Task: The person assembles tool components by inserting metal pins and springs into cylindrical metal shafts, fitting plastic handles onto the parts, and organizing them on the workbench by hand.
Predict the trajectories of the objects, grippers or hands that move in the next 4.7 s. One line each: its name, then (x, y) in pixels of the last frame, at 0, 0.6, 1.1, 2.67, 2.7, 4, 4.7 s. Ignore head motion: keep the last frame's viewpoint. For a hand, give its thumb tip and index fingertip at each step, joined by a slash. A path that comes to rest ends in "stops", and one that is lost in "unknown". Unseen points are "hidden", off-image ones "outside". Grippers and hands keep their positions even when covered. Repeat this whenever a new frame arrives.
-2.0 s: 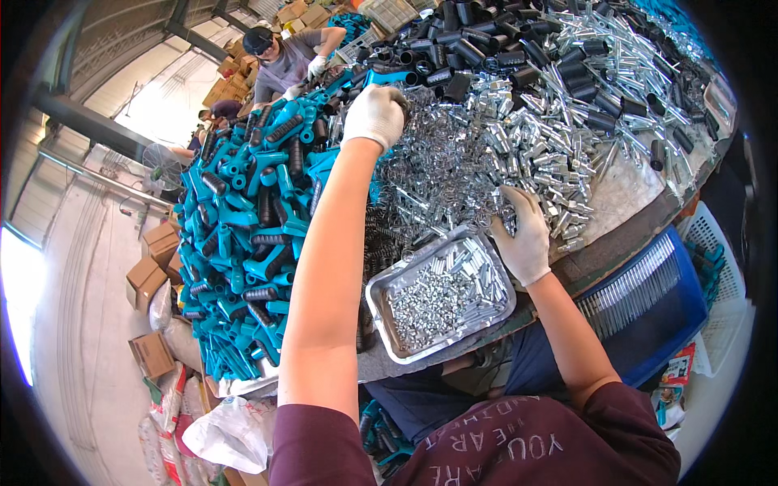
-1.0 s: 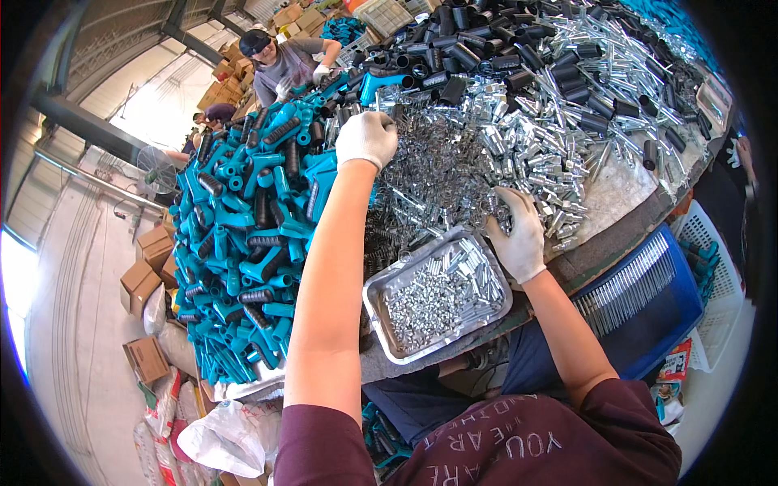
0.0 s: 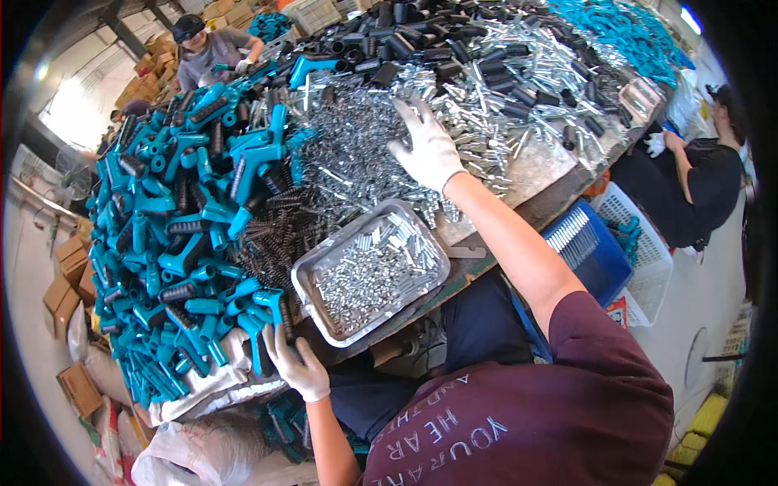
cylindrical metal shaft: hidden hidden hidden (516, 57) (504, 55) (508, 55) (378, 213)
left hand: (297, 340)/(278, 326) (297, 328)/(277, 316) (300, 331)/(281, 320) (297, 337)/(285, 325) (298, 336)/(285, 325) (306, 341)/(293, 328) (348, 316)/(308, 295)
right hand: (396, 143)/(404, 102) (513, 155)/(518, 142) (566, 130)/(568, 130) (506, 64)/(510, 65) (501, 64)/(505, 66) (499, 58)/(503, 62) (425, 235)/(406, 207)

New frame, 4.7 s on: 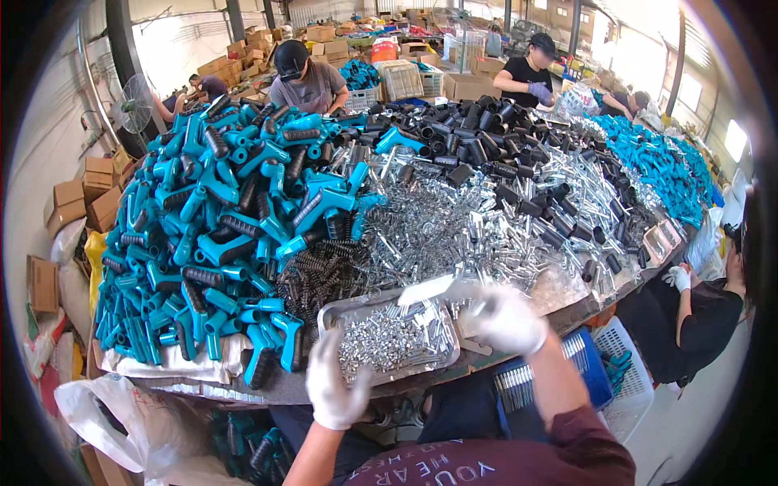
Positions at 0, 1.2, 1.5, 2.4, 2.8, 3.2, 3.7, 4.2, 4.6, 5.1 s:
cylindrical metal shaft: (427, 289) (408, 384) (383, 377) (378, 362) (371, 362) (377, 361) (382, 360) (377, 359) (370, 351) (372, 350)
left hand: (363, 365)/(339, 333) (402, 401)/(398, 391) (401, 400)/(403, 389) (379, 369)/(374, 367) (371, 372)/(367, 371) (376, 369)/(371, 367) (378, 371)/(372, 367) (375, 369)/(371, 367) (368, 361)/(366, 367) (370, 359)/(367, 361)
right hand: (459, 319)/(449, 292) (399, 376)/(379, 372) (384, 395)/(375, 361) (528, 285)/(545, 282) (523, 251)/(529, 254) (486, 202)/(489, 199) (509, 203)/(531, 189) (479, 296)/(485, 288) (495, 310)/(495, 311) (503, 327)/(509, 315)

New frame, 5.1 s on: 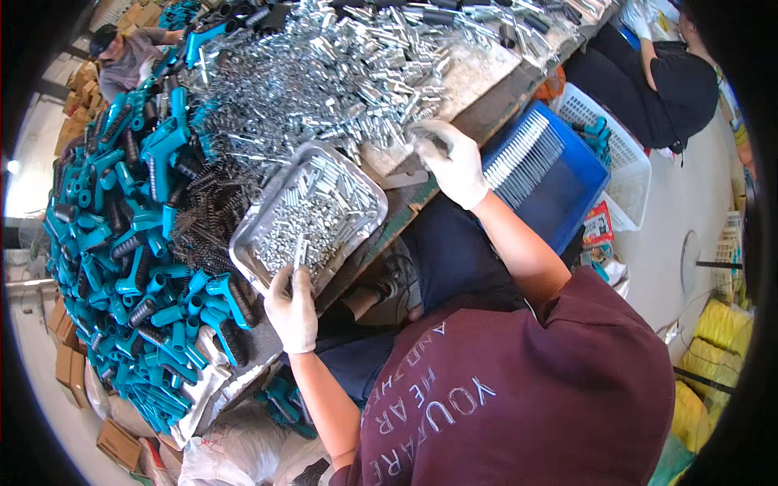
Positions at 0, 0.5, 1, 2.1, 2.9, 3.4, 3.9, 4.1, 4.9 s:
cylindrical metal shaft: (298, 258) (290, 263) (300, 264) (364, 312) (383, 298) (286, 263) (280, 268) (281, 265) (328, 288)
thin metal pin with spring: hidden (497, 215) (487, 221) (392, 293) (401, 273) (480, 206) hidden hidden hidden
thin metal pin with spring: hidden hidden hidden hidden hidden hidden hidden (505, 175) (351, 249)
left hand: (300, 269)/(304, 270) (290, 275)/(297, 277) (301, 274)/(306, 278) (379, 316)/(363, 290) (401, 307)/(376, 274) (310, 270)/(304, 274) (288, 264)/(282, 266) (293, 266)/(287, 267) (342, 298)/(337, 295)
right hand: (419, 144)/(418, 127) (500, 213)/(499, 211) (482, 217)/(482, 211) (391, 312)/(381, 298) (393, 286)/(388, 288) (476, 185)/(474, 188) (504, 174)/(510, 172) (501, 176)/(506, 174) (357, 232)/(352, 238)

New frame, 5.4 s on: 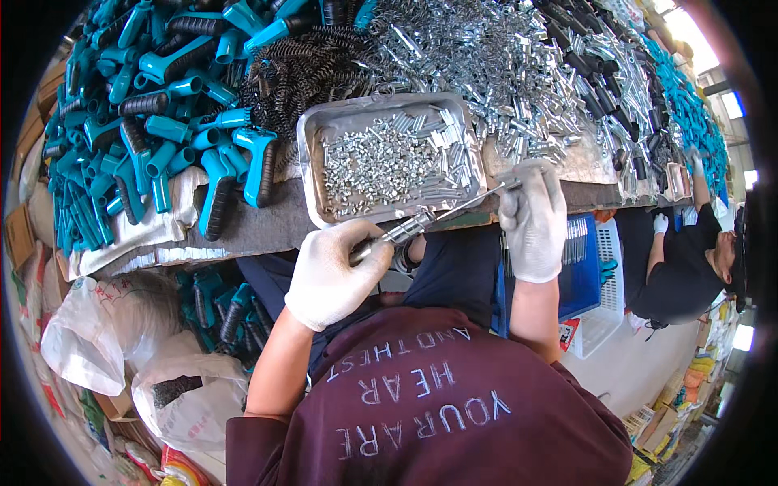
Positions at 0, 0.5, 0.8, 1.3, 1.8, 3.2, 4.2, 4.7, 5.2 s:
cylindrical metal shaft: (395, 236) (398, 232) (400, 230) (415, 219) (415, 199) hidden (397, 205) (403, 230) hidden
thin metal pin with spring: (472, 202) (467, 194) (456, 193) (467, 181) (446, 181) hidden hidden hidden hidden
teal plastic handle sleeve: (232, 119) (232, 119) (232, 119) (232, 119) (232, 119) (227, 111) (505, 166) (479, 196) (426, 240)
left hand: (381, 247)/(378, 247) (390, 245)/(384, 242) (389, 244)/(385, 245) (403, 234)/(403, 244) (403, 211)/(399, 223) (411, 180)/(411, 172) (395, 221)/(387, 226) (378, 233)/(374, 252) (387, 228)/(396, 228)
right hand: (530, 169)/(519, 170) (487, 182)/(478, 185) (487, 175)/(470, 176) (469, 179)/(459, 172) (460, 173)/(434, 172) (237, 109)/(235, 104) (520, 148)/(522, 130) (493, 181)/(495, 166) (443, 226)/(433, 223)

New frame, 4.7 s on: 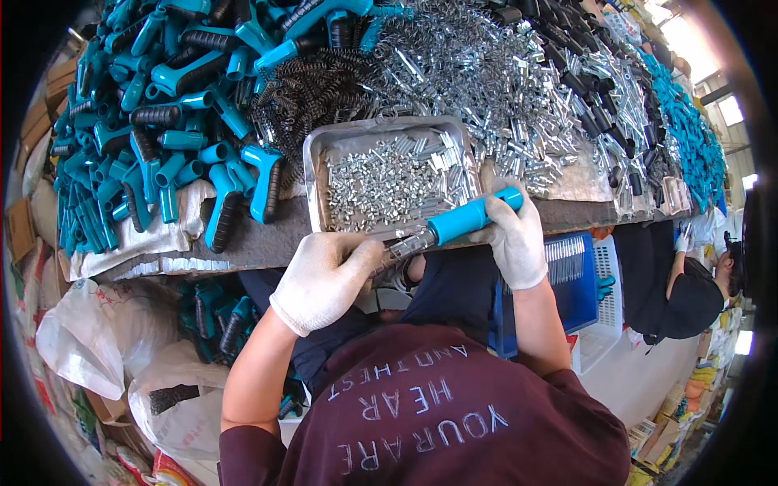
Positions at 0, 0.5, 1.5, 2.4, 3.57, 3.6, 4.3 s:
cylindrical metal shaft: (401, 248) hidden hidden hidden (440, 276) (440, 276) (456, 270)
teal plastic handle sleeve: (474, 215) (423, 258) (386, 203) (452, 187) (436, 203) (437, 203) (447, 200)
left hand: (378, 250)/(373, 269) (386, 246)/(394, 246) (385, 229)/(379, 210) (430, 209)/(427, 207) (426, 203)/(431, 183) (428, 204)/(432, 184) (422, 194)/(413, 198)
right hand: (488, 201)/(491, 186) (440, 244)/(431, 241) (412, 214)/(409, 207) (456, 195)/(433, 188) (450, 202)/(424, 200) (451, 202)/(425, 200) (448, 204)/(435, 190)

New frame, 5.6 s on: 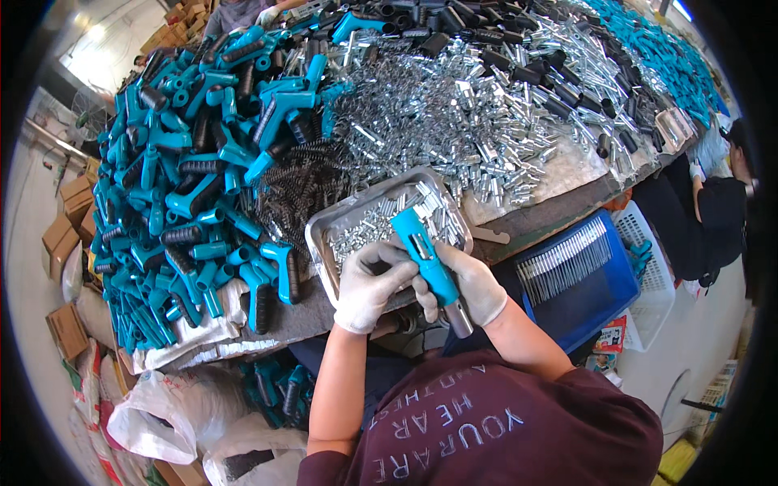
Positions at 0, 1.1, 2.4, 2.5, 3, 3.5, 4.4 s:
cylindrical metal shaft: (457, 317) (491, 254) (573, 195) (577, 190) (554, 188) (460, 327) hidden
teal plastic handle sleeve: (424, 255) (516, 191) (590, 159) (595, 158) (553, 133) (427, 267) (389, 279)
black grip sleeve: (603, 145) (603, 145) hidden hidden (529, 134) (360, 259) (371, 260)
left hand: (412, 269)/(406, 269) (473, 272)/(478, 287) (414, 306)/(427, 295) (407, 312)/(421, 302) (394, 314)/(404, 300) (356, 267)/(370, 251) (364, 270)/(351, 235)
right hand: (441, 240)/(417, 264) (534, 186)/(505, 191) (596, 152)/(585, 151) (600, 149)/(590, 148) (559, 129)/(542, 139) (433, 260)/(416, 280) (395, 282)/(380, 249)

